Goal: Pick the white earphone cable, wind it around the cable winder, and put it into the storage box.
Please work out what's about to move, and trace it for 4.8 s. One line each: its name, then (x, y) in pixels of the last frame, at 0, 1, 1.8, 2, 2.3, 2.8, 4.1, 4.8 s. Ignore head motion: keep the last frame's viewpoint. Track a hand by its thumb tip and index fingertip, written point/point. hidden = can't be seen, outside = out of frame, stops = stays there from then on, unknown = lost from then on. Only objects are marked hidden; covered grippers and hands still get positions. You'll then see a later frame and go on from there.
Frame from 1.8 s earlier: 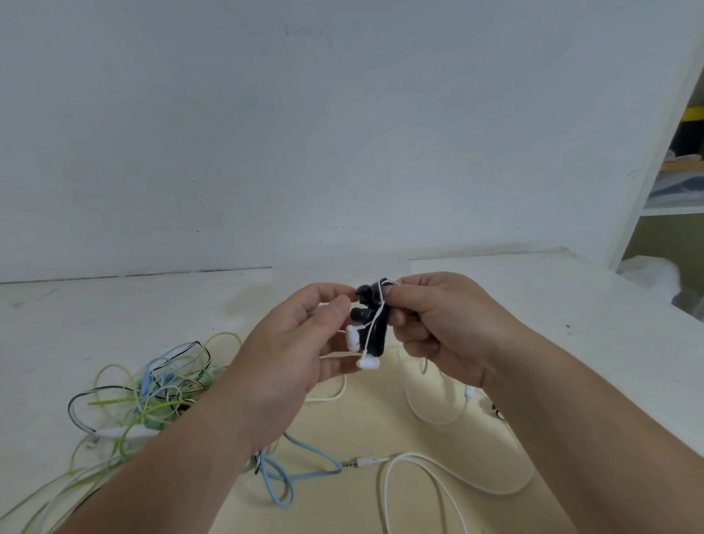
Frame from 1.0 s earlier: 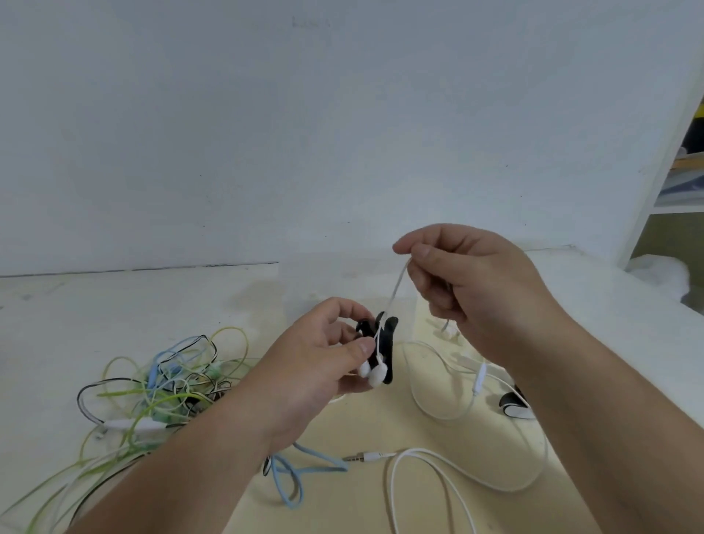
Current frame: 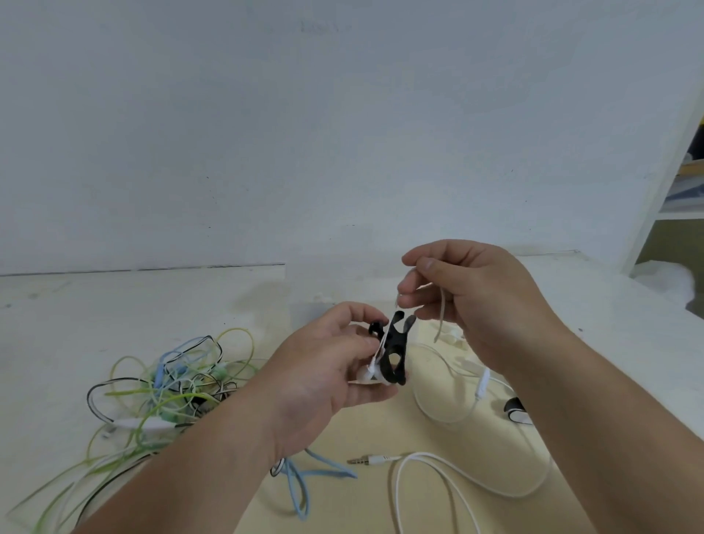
black cable winder: (393, 345) (366, 291) (346, 288) (358, 299) (378, 325) (351, 295) (379, 329) (345, 296)
white earphone cable: (389, 326) (360, 283) (344, 285) (359, 296) (382, 320) (351, 290) (387, 327) (352, 293)
left hand: (375, 344)/(392, 328) (354, 304)/(354, 277) (333, 297)/(335, 272) (351, 313)/(354, 287) (366, 336)/(380, 307) (341, 305)/(343, 279) (365, 334)/(382, 314) (336, 306)/(337, 282)
right hand: (421, 261)/(405, 263) (384, 322)/(379, 343) (357, 337)/(360, 374) (383, 295)/(378, 327) (406, 271)/(408, 286) (358, 339)/(353, 373) (406, 271)/(419, 291) (364, 337)/(365, 373)

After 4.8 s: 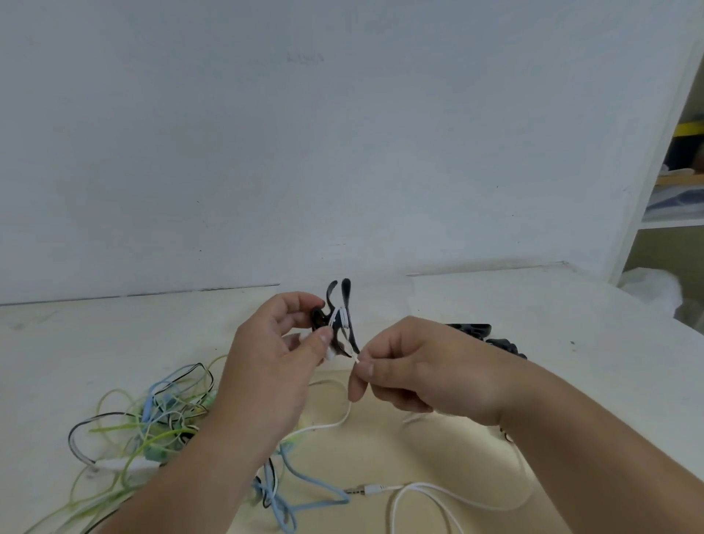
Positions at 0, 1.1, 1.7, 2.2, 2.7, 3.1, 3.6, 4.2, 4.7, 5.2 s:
black cable winder: (336, 319) (342, 313) (326, 310) (357, 346) (345, 315) (330, 309) (332, 314) (333, 312) (329, 314) (322, 310)
white earphone cable: (342, 317) (348, 310) (334, 314) (366, 342) (353, 314) (339, 309) (343, 317) (349, 328) (336, 317) (328, 311)
left hand: (327, 330)/(327, 306) (335, 323)/(335, 303) (324, 323)/(323, 306) (344, 352)/(357, 332) (339, 333)/(340, 307) (324, 323)/(326, 301) (325, 324)/(327, 306) (326, 322)/(326, 303) (316, 318)/(319, 301) (309, 313)/(311, 296)
right hand: (356, 362)/(358, 399) (358, 331)/(349, 362) (351, 365)/(354, 388) (388, 292)/(396, 319) (358, 351)/(352, 387) (368, 360)/(348, 381) (407, 345)/(371, 325) (403, 298)/(383, 289) (345, 358)/(352, 397) (341, 370)/(343, 396)

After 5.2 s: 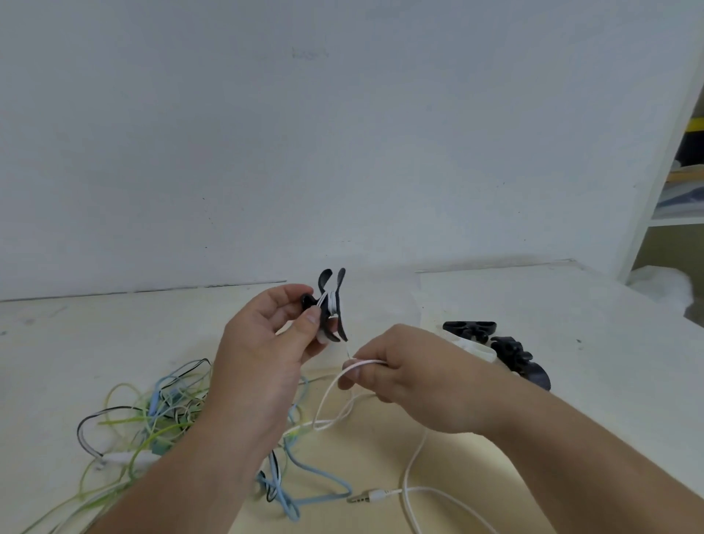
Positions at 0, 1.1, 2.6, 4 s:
black cable winder: (327, 306) (348, 322) (344, 312) (360, 351)
white earphone cable: (332, 307) (357, 323) (352, 309) (368, 348)
left hand: (314, 309)/(316, 292) (333, 329)/(349, 316) (336, 322)/(336, 298) (356, 352)/(369, 332)
right hand: (345, 367)/(347, 393) (397, 295)/(380, 319) (357, 348)/(353, 379) (374, 327)/(379, 359)

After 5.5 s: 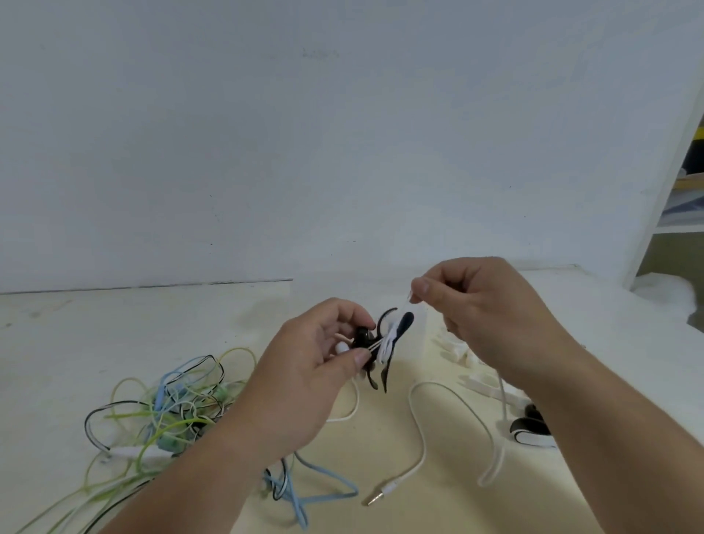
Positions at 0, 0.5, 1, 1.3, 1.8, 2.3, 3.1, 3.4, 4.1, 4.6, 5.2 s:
black cable winder: (377, 348) (351, 313) (352, 321) (364, 341) (380, 334) (343, 319) (369, 341) (382, 350) (318, 291) (312, 291) (325, 308)
white earphone cable: (386, 345) (359, 311) (361, 319) (374, 342) (388, 331) (349, 318) (377, 339) (389, 345) (322, 286) (317, 286) (330, 303)
left hand: (368, 354)/(380, 331) (341, 322)/(347, 301) (341, 327)/(350, 309) (356, 343)/(371, 326) (376, 344)/(377, 319) (331, 323)/(338, 307) (356, 347)/(369, 330) (375, 359)/(382, 337) (316, 300)/(311, 287) (308, 301)/(303, 287) (317, 314)/(315, 299)
right hand: (415, 279)/(416, 310) (366, 353)/(357, 387) (373, 357)/(383, 398) (384, 328)/(389, 353) (390, 328)/(402, 361) (357, 371)/(368, 406) (398, 297)/(402, 313) (406, 304)/(406, 323) (372, 359)/(363, 388) (387, 346)/(387, 383) (389, 343)/(410, 398)

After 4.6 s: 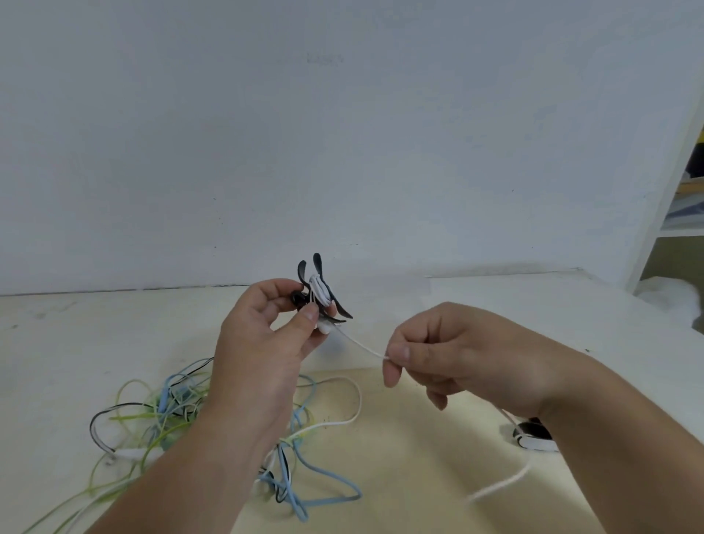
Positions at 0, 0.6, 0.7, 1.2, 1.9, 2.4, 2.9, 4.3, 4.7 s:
black cable winder: (316, 294) (328, 311) (337, 318) (388, 365) (392, 346) (351, 320) (368, 330) (346, 318) (359, 331)
white earphone cable: (320, 290) (334, 307) (343, 314) (396, 362) (398, 343) (357, 317) (375, 328) (352, 316) (366, 329)
left hand: (312, 305)/(306, 290) (320, 318)/(318, 302) (329, 325)/(329, 309) (376, 365)/(386, 355) (383, 362)/(388, 337) (341, 322)/(347, 310) (366, 345)/(364, 332) (336, 326)/(339, 309) (351, 337)/(356, 323)
right hand: (390, 350)/(390, 386) (392, 347)/(413, 402) (392, 344)/(413, 385) (415, 278)/(418, 321) (414, 292)/(418, 330) (371, 359)/(377, 403) (366, 372)/(378, 408) (375, 346)/(384, 383) (378, 345)/(378, 376)

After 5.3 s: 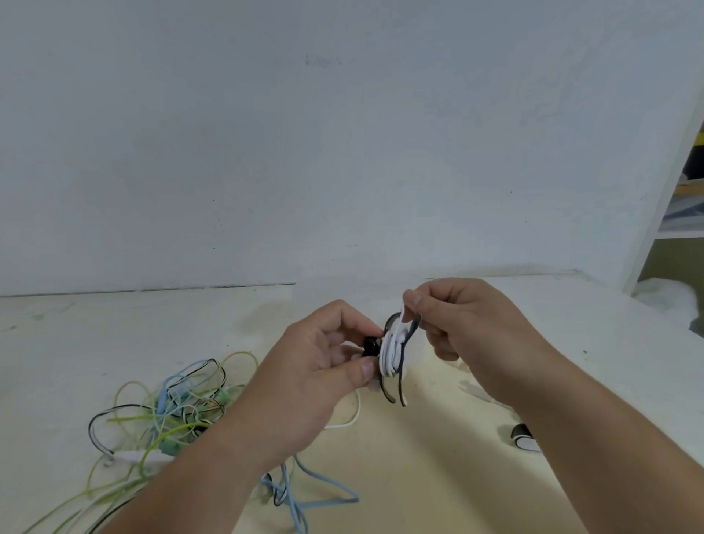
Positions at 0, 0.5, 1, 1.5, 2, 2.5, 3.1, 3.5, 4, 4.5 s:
black cable winder: (385, 353) (385, 337) (346, 319) (335, 315) (349, 331) (355, 331) (363, 335) (362, 350) (359, 345) (355, 328)
white earphone cable: (392, 350) (389, 336) (352, 316) (341, 310) (358, 328) (367, 326) (344, 354) (357, 377) (372, 327) (365, 323)
left hand: (377, 366)/(382, 344) (380, 351)/(379, 325) (339, 321)/(337, 304) (338, 316)/(328, 309) (348, 338)/(348, 324) (365, 345)/(375, 319) (369, 357)/(379, 329) (360, 312)/(372, 330) (342, 319)/(361, 326) (334, 319)/(358, 313)
right hand: (405, 295)/(406, 327) (380, 344)/(391, 370) (369, 364)/(355, 385) (374, 346)/(366, 376) (374, 325)/(387, 362) (360, 326)/(401, 366) (356, 336)/(398, 364) (349, 342)/(395, 335) (353, 342)/(381, 332) (367, 314)/(364, 315)

